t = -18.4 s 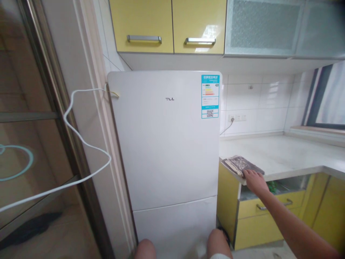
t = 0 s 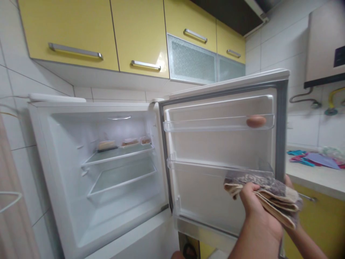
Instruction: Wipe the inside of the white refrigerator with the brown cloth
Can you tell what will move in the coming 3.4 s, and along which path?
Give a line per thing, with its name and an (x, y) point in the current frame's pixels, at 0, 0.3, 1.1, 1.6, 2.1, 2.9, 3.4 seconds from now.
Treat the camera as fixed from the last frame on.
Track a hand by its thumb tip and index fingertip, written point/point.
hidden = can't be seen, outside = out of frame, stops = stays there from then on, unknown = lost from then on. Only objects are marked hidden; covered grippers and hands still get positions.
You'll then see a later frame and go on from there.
brown patterned cloth: hidden (227, 188) (178, 159) (236, 167) (240, 160) (209, 157) (245, 160)
white upper refrigerator door: hidden (221, 162) (222, 159) (222, 156) (219, 152) (219, 160) (218, 161)

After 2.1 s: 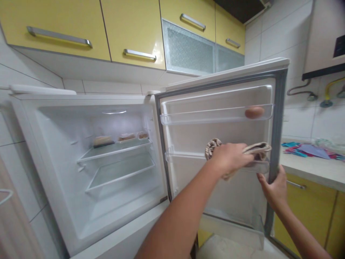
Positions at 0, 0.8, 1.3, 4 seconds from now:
brown patterned cloth: (237, 153) (206, 151) (241, 152) (194, 151)
white upper refrigerator door: (217, 146) (216, 153) (215, 155) (222, 157)
left hand: (253, 158)/(251, 158) (202, 158)/(207, 154) (245, 148)/(245, 151) (194, 157)/(194, 153)

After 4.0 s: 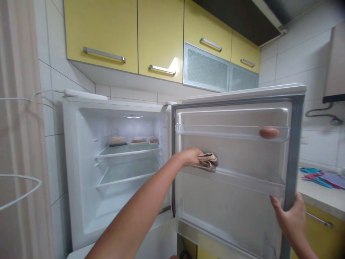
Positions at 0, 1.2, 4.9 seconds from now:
brown patterned cloth: (205, 161) (214, 125) (144, 202)
white upper refrigerator door: (232, 171) (228, 171) (200, 158)
left hand: (205, 168)/(204, 164) (223, 130)/(223, 122) unknown
right hand: (271, 196)/(294, 190) (271, 195)/(295, 191) (143, 209)/(151, 195)

